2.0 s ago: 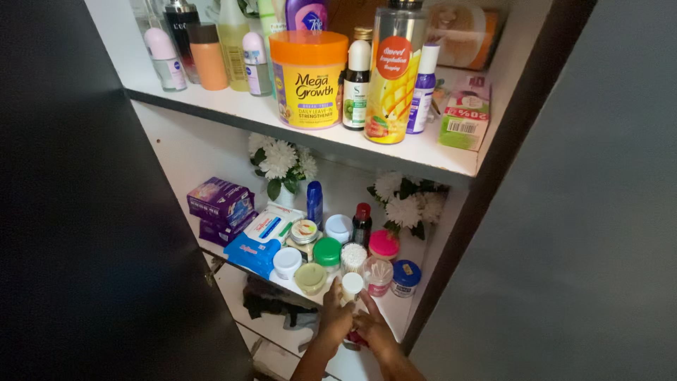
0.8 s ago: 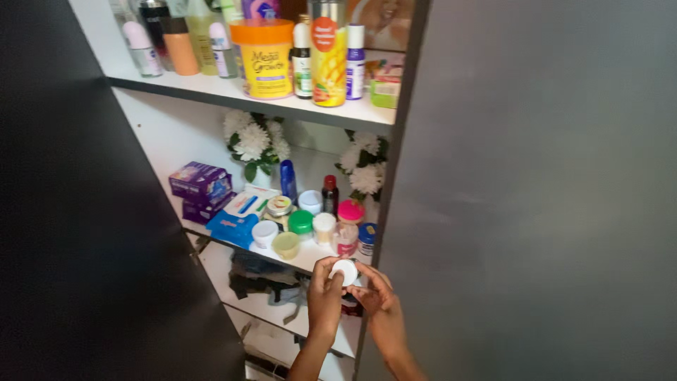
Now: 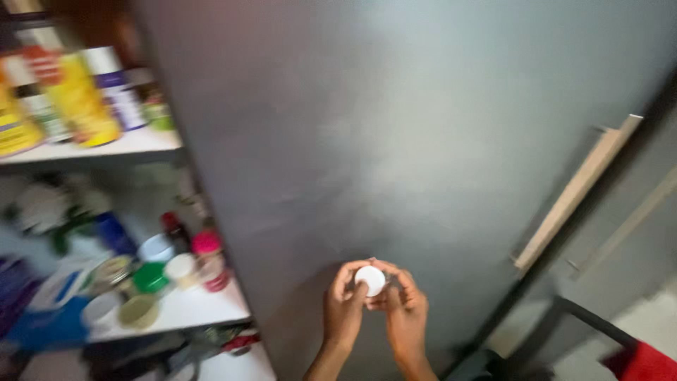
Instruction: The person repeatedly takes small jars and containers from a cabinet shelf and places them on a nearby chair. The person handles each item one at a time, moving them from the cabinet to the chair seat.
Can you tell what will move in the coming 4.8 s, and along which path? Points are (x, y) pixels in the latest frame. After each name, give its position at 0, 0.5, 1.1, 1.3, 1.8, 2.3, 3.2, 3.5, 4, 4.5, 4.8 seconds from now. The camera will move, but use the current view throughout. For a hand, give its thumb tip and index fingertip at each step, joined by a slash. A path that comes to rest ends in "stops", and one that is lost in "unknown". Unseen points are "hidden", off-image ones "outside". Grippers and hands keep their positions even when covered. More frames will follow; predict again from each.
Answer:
small white-lidded jar: (369, 282) (461, 285) (533, 342) (547, 357) outside outside outside outside outside outside outside
left hand: (364, 285)/(370, 266) (463, 286)/(472, 269) (527, 325)/(547, 323) (550, 349)/(559, 342) outside outside outside outside outside outside outside
right hand: (388, 282)/(376, 266) (489, 289)/(477, 273) (546, 347)/(550, 334) (561, 362)/(567, 348) outside outside outside outside outside outside outside

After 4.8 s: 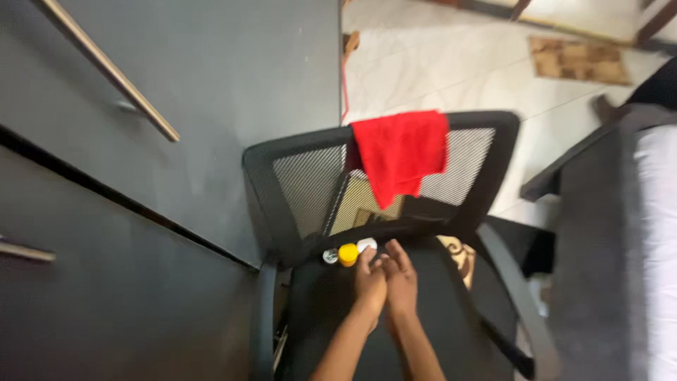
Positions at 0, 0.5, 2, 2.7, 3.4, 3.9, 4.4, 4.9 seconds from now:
left hand: (381, 259)/(373, 245) (382, 301)/(368, 265) unknown
right hand: (387, 259)/(391, 241) (400, 309)/(394, 271) unknown

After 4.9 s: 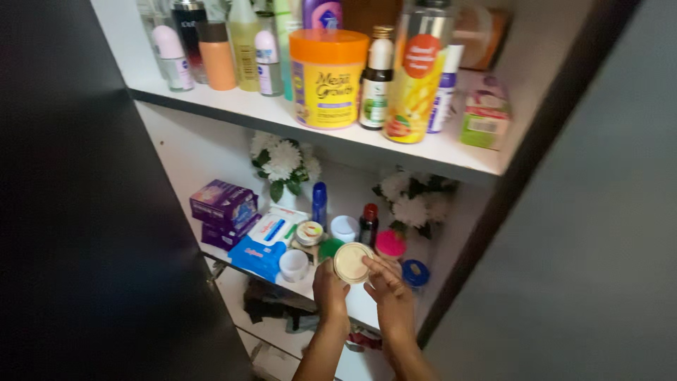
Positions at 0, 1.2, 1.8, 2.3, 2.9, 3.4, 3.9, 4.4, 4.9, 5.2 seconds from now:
wide cream-colored jar: (353, 262) outside outside outside outside outside outside outside outside outside
left hand: (325, 262)/(332, 260) outside outside outside outside outside outside outside outside outside
right hand: (375, 268)/(365, 261) outside outside outside outside outside outside outside outside outside

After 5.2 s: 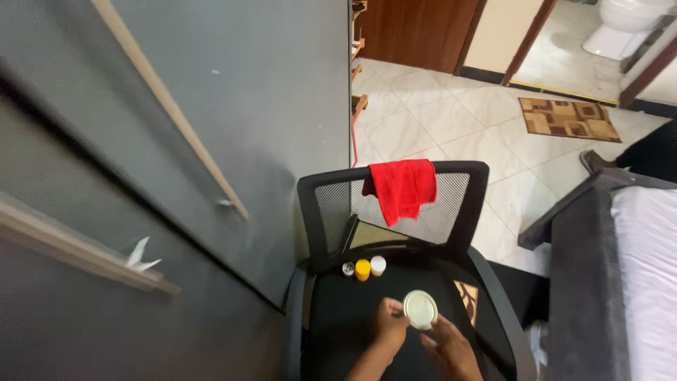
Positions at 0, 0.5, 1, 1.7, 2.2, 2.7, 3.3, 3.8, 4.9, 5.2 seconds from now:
wide cream-colored jar: (420, 310) (402, 286) (412, 273) stops
black mesh office chair: (394, 265) (394, 265) (394, 265) (408, 264) (419, 286) (378, 344) stops
left hand: (408, 319)/(400, 307) (398, 290)/(391, 282) (389, 292)/(379, 282) (314, 365)/(279, 345) (287, 367)/(282, 329) (317, 325)/(293, 302) outside/(189, 368) outside outside outside
right hand: (441, 323)/(433, 317) (411, 287)/(408, 284) (442, 292)/(451, 273) (532, 349)/(546, 321) outside/(538, 369) (456, 360)/(483, 341) outside/(264, 342) outside unknown

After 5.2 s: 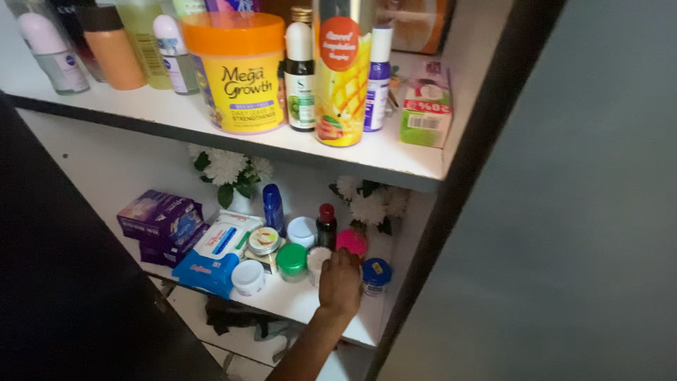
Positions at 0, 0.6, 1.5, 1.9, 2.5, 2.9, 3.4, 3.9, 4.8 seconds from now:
clear container with pink label: (349, 269) (357, 270) outside outside outside outside outside outside outside
left hand: (351, 276)/(352, 259) (364, 283)/(354, 251) outside outside outside outside outside outside outside
right hand: (406, 235)/(412, 225) (416, 260)/(421, 250) outside outside outside outside outside outside outside

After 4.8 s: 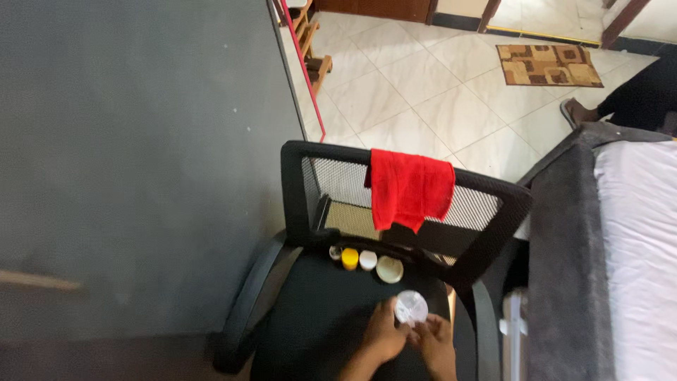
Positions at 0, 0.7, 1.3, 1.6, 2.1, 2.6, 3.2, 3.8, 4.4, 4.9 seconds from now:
clear container with pink label: (410, 308) (422, 289) (422, 289) (422, 289) (422, 289) hidden hidden hidden hidden hidden
left hand: (409, 326)/(395, 299) (405, 302)/(395, 282) (337, 320)/(333, 299) outside/(264, 347) outside outside unknown
right hand: (420, 322)/(427, 319) (414, 301)/(433, 294) (423, 335)/(423, 320) outside/(424, 355) outside outside unknown

